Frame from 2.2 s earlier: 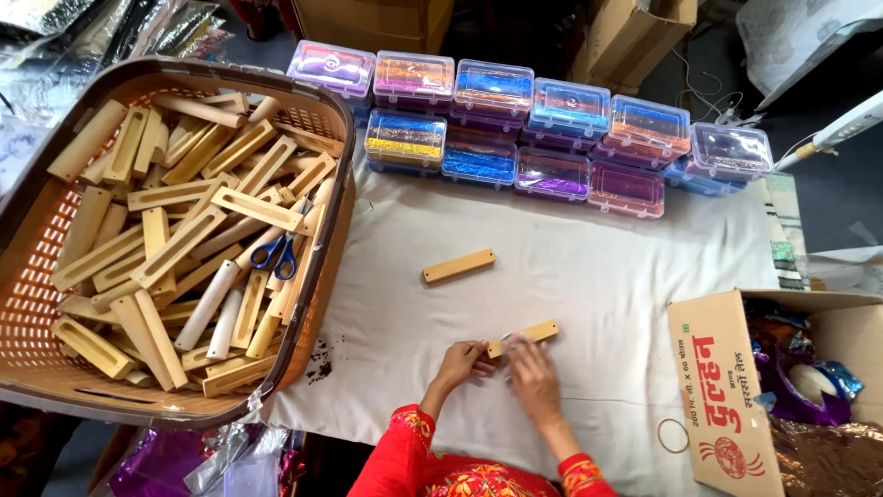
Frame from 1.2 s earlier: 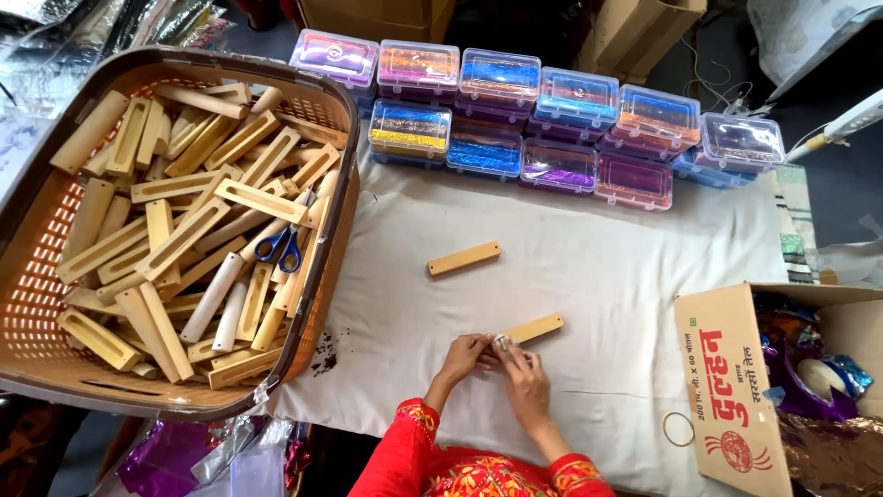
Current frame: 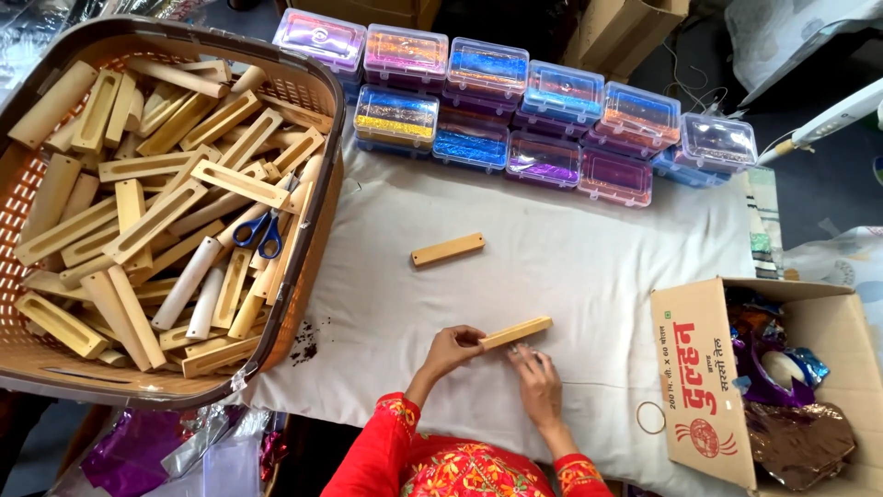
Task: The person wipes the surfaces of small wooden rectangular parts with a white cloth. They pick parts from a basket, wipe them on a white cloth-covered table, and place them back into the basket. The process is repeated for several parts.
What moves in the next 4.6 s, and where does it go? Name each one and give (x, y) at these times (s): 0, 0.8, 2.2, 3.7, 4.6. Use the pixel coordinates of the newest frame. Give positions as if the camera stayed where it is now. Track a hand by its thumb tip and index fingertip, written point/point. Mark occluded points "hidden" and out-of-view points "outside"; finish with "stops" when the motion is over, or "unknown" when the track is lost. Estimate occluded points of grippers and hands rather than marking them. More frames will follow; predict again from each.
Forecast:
crumpled white rag: (521, 353) (515, 334) (509, 336) (509, 324) (508, 332)
left hand: (484, 344)/(482, 336) (484, 348)/(481, 329) outside/(503, 490) (481, 332)/(481, 320) (485, 337)/(485, 328)
right hand: (529, 371)/(512, 350) (514, 344)/(510, 331) (512, 348)/(504, 331) (516, 342)/(501, 322) (521, 355)/(503, 326)

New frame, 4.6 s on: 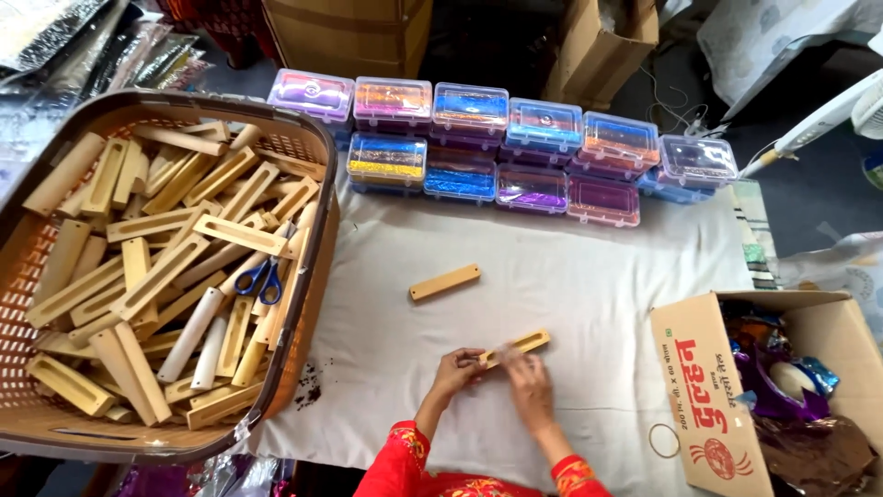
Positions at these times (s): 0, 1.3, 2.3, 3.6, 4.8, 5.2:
crumpled white rag: (506, 353) (494, 360) (506, 360) (489, 350) (539, 342) (536, 330)
right hand: (521, 376)/(501, 348) (498, 369)/(493, 354) (507, 367)/(503, 351) (506, 368)/(503, 340) (538, 345)/(530, 333) (547, 355)/(532, 326)

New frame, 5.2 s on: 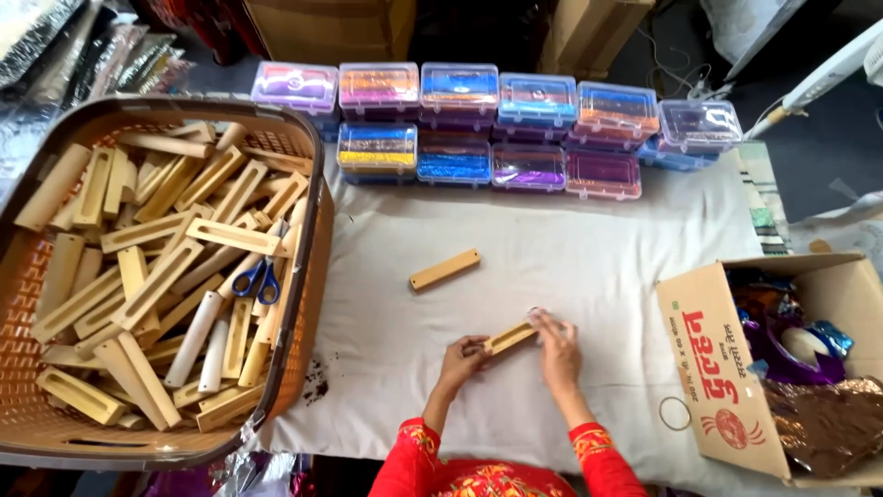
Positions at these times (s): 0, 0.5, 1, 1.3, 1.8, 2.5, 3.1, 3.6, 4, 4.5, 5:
crumpled white rag: (537, 316) (533, 321) (536, 332) (501, 352) (570, 348) (565, 342) (519, 319) (508, 326) (482, 342) (488, 340) (536, 318)
right hand: (549, 340)/(532, 313) (545, 342)/(527, 322) (539, 346)/(531, 330) (504, 362)/(499, 347) (573, 354)/(570, 338) (561, 350)/(567, 333) (523, 342)/(506, 323) (519, 349)/(499, 326) (500, 366)/(482, 342) (509, 362)/(491, 336) (544, 330)/(532, 306)

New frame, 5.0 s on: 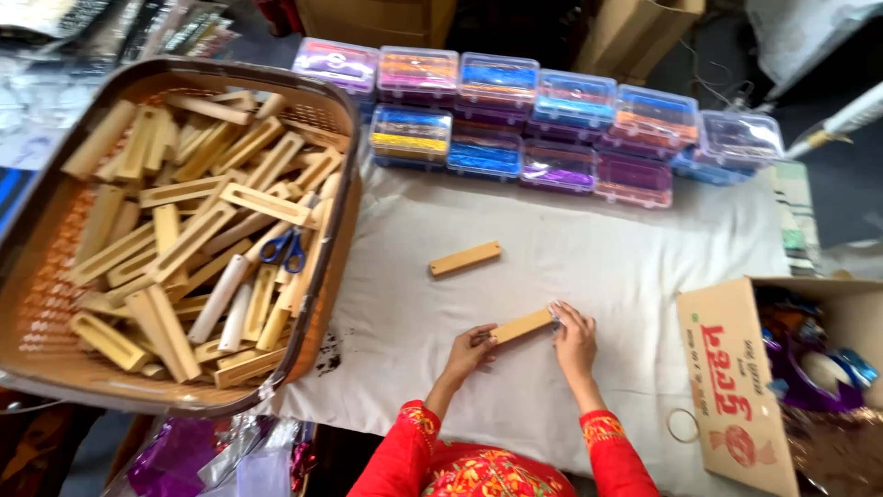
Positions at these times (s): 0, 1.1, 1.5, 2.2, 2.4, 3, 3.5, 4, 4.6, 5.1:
crumpled white rag: (557, 315) (523, 332) (553, 310) (500, 329) (559, 309) (554, 306) (538, 320) (509, 340) (511, 335) (508, 325)
left hand: (495, 340)/(496, 325) (497, 339)/(499, 325) (493, 338)/(494, 325) (493, 336)/(494, 323) (496, 343)/(494, 330) (505, 340)/(502, 327) (507, 346)/(503, 334) (492, 344)/(489, 314) stops
right hand: (565, 328)/(555, 303) (527, 348)/(521, 326) (550, 330)/(543, 309) (519, 353)/(500, 327) (565, 327)/(553, 302) (558, 328)/(544, 306) (551, 345)/(533, 319) (516, 352)/(509, 332) (516, 345)/(509, 329) (520, 343)/(506, 317)

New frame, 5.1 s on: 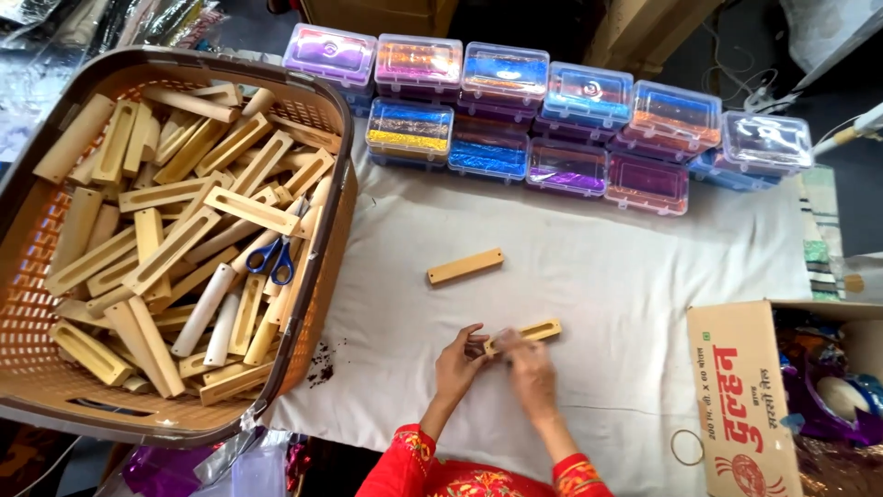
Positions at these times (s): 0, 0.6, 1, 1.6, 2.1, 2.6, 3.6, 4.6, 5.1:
crumpled white rag: (506, 341) (553, 334) (499, 352) (525, 341) (502, 349) (554, 332) (549, 330) (574, 343) (655, 340)
left hand: (491, 359)/(480, 325) (491, 357)/(483, 329) (490, 357)/(483, 330) (491, 356)/(481, 327) (491, 352)/(483, 325) (491, 336)/(500, 338) (504, 346)/(509, 338) (502, 343)/(506, 341) (455, 296)/(453, 279)
right hand: (519, 360)/(504, 333) (549, 351)/(538, 333) (497, 363)/(496, 346) (532, 360)/(520, 337) (507, 355)/(507, 343) (556, 350)/(553, 328) (553, 348)/(545, 330) (585, 345)/(579, 330) (620, 352)/(636, 334)

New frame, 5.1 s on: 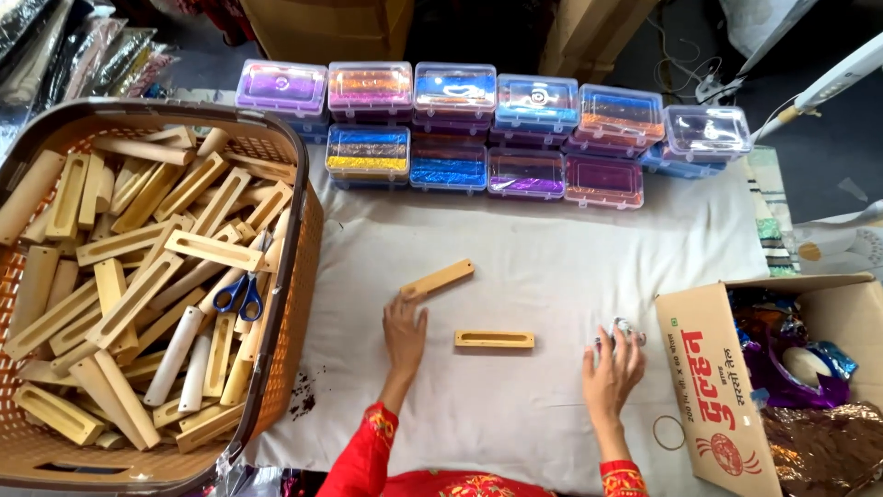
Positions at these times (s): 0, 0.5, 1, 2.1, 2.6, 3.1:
wooden block with two holes: (437, 280) (440, 297) (499, 339) stops
left hand: (425, 310)/(422, 292) (420, 321)/(422, 306) (458, 342)/(472, 325) (455, 346)/(457, 325) (455, 347)/(459, 325) (454, 349)/(445, 314)
right hand: (590, 349)/(603, 330) (525, 354)/(526, 329) (523, 353)/(543, 315) (523, 355)/(527, 333) (524, 355)/(528, 333) (525, 364)/(534, 320)

